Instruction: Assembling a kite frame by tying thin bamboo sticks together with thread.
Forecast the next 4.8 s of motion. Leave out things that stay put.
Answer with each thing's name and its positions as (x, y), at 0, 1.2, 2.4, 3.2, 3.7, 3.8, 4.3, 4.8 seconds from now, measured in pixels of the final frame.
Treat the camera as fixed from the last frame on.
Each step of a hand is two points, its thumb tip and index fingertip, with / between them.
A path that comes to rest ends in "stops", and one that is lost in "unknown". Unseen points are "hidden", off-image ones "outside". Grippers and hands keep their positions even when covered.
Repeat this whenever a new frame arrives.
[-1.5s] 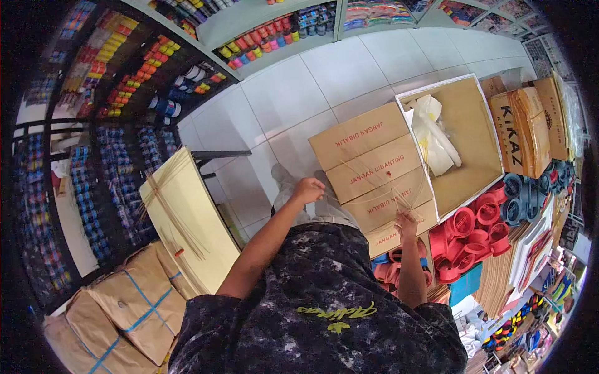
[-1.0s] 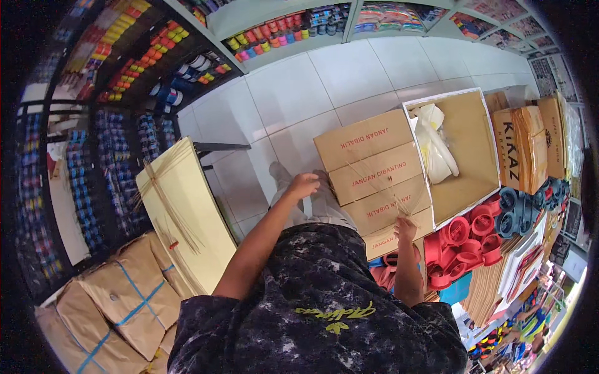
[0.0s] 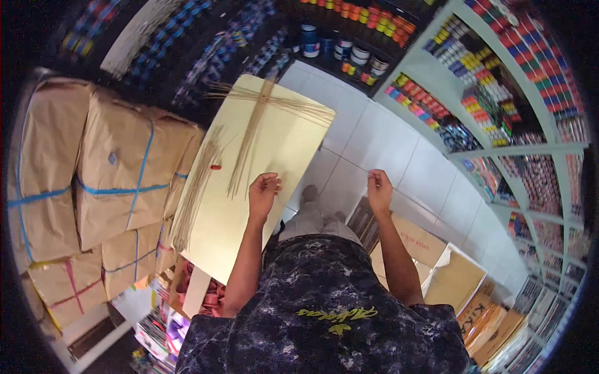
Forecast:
cross-shaped bamboo kite frame: (373, 168) (269, 107) (328, 73) (401, 107) (433, 101) (437, 101) (426, 84) (387, 70)
left hand: (273, 180)/(276, 175) (257, 125)/(257, 126) (249, 165)/(249, 163) (280, 170)/(280, 165) (313, 138)/(313, 135) (316, 129)/(316, 127) (311, 104)/(300, 88) (346, 87)/(341, 77)
right hand: (373, 176)/(372, 173) (289, 118)/(287, 114) (355, 94)/(353, 90) (423, 98)/(416, 93) (450, 99)/(447, 96) (454, 100)/(450, 97) (445, 88)/(442, 85) (403, 82)/(401, 78)

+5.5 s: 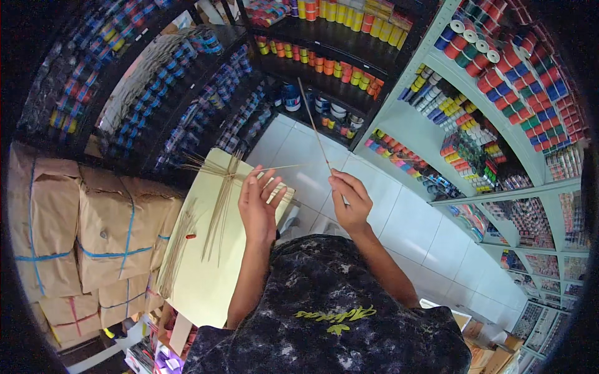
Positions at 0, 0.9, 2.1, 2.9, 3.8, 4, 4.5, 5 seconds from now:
cross-shaped bamboo kite frame: (327, 163) (294, 176) (308, 170) (295, 167) (296, 158) (297, 157) (299, 112) (295, 97)
left hand: (252, 178)/(261, 168) (224, 197)/(230, 194) (220, 179)/(180, 176) (198, 182)/(192, 172) (199, 184)/(196, 178) (197, 180)/(196, 175) (183, 148)/(180, 145) (190, 133)/(188, 128)
right hand: (336, 185)/(333, 179) (350, 180)/(348, 167) (421, 164)/(432, 156) (403, 161)/(409, 150) (400, 159)/(404, 153) (402, 154)/(406, 148) (411, 117)/(415, 111) (400, 101)/(404, 97)

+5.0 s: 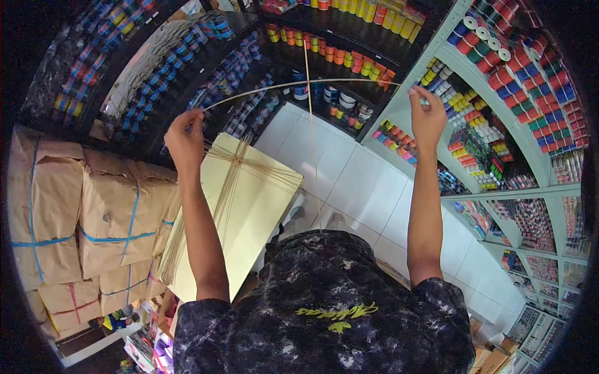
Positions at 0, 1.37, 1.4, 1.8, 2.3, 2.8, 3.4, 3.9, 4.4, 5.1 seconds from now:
cross-shaped bamboo kite frame: (308, 81) (302, 74) (302, 74) (301, 69) (298, 68) (297, 74) (290, 77) (263, 49) (258, 95) (320, 148)
left hand: (199, 115)/(197, 110) (195, 130)/(194, 123) (195, 130)/(194, 123) (193, 130)/(190, 122) (192, 129)/(191, 122) (190, 132)/(188, 127) (178, 127)/(179, 124) (224, 105)/(225, 97) (260, 108)/(265, 97) (315, 163)/(320, 150)
right hand: (412, 91)/(416, 88) (416, 105)/(419, 101) (416, 104)/(420, 101) (419, 102)/(422, 97) (418, 101)/(421, 95) (420, 101)/(421, 97) (417, 97)/(416, 97) (400, 98)/(400, 93) (395, 139)/(396, 133) (331, 157)/(331, 148)

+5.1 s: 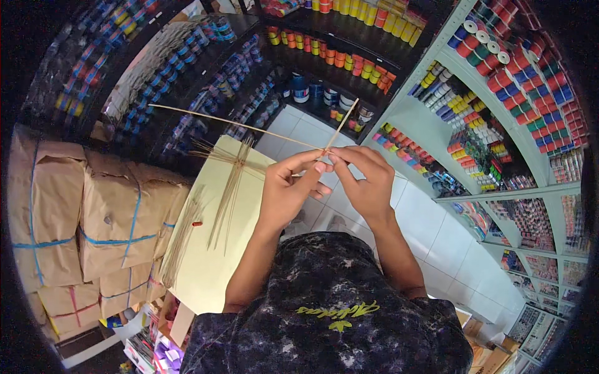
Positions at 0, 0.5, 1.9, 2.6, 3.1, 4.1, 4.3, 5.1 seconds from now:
cross-shaped bamboo kite frame: (325, 151) (318, 152) (319, 152) (319, 157) (308, 152) (259, 152) (256, 153) (298, 130)
left hand: (320, 165)/(325, 152) (311, 169)/(321, 159) (315, 168)/(319, 156) (315, 173)/(321, 161) (304, 163)/(308, 156) (258, 156)/(262, 148) (253, 156)/(257, 149) (291, 135)/(295, 127)
right hand: (336, 159)/(336, 150) (331, 160)/(328, 151) (328, 154)/(325, 149) (326, 160)/(320, 160) (320, 163)/(319, 154) (366, 147)/(368, 141) (368, 147)/(369, 143) (329, 158)/(327, 138)

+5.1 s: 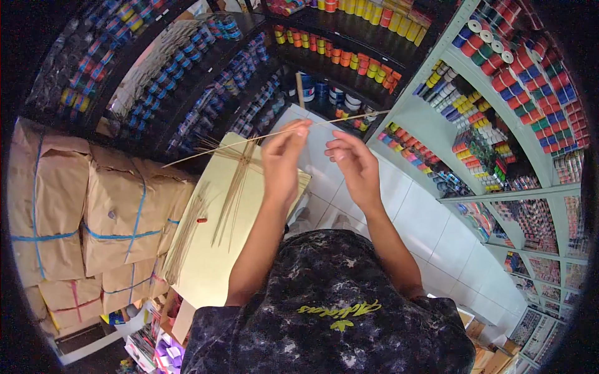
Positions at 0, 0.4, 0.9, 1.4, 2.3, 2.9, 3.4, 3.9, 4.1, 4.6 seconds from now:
cross-shaped bamboo kite frame: (305, 125) (363, 127) (377, 128) (382, 136) (388, 141) (389, 128) (328, 127) (259, 163) (250, 168) (247, 160)
small red thread spool: (201, 220) (201, 220) (201, 220) (201, 220) (201, 220) (201, 220) (200, 224) (199, 227) (198, 226) (236, 185)
left hand: (298, 130)/(303, 123) (333, 140)/(322, 134) (301, 132)/(311, 118) (297, 142)/(307, 131) (261, 148)/(270, 132) (234, 179)/(226, 162) (199, 218)/(187, 212) (203, 223)/(201, 218) (200, 220)/(200, 218) (234, 193)/(233, 187)
right hand: (336, 154)/(334, 135) (365, 137)/(361, 131) (378, 136)/(376, 132) (379, 138)/(372, 133) (386, 143)/(378, 138) (396, 126)/(391, 117) (330, 127)/(329, 124) (263, 160)/(264, 162) (253, 174)/(255, 173) (271, 185)/(269, 180)

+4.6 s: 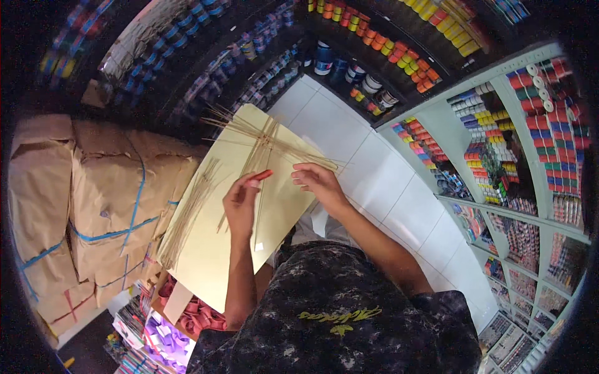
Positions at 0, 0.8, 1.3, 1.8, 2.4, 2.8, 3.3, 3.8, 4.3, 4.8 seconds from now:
small red thread spool: (262, 175) (414, 207) (457, 222) (450, 207) (431, 202) (427, 204) (425, 204) (427, 206) (423, 211) (420, 207)
left hand: (256, 182)/(254, 174) (396, 210)/(399, 192) (435, 219)/(443, 205) (426, 204)/(432, 188) (409, 200)/(415, 183) (407, 202)/(410, 183) (405, 203)/(407, 183) (398, 197)/(405, 182) (398, 206)/(404, 186) (393, 201)/(396, 192)
right hand: (300, 176)/(295, 168) (407, 215)/(414, 207) (443, 226)/(454, 214) (432, 211)/(448, 200) (420, 208)/(430, 196) (427, 205)/(420, 197) (417, 211)/(417, 197) (421, 211)/(419, 198) (416, 214)/(417, 201) (413, 211)/(415, 199)

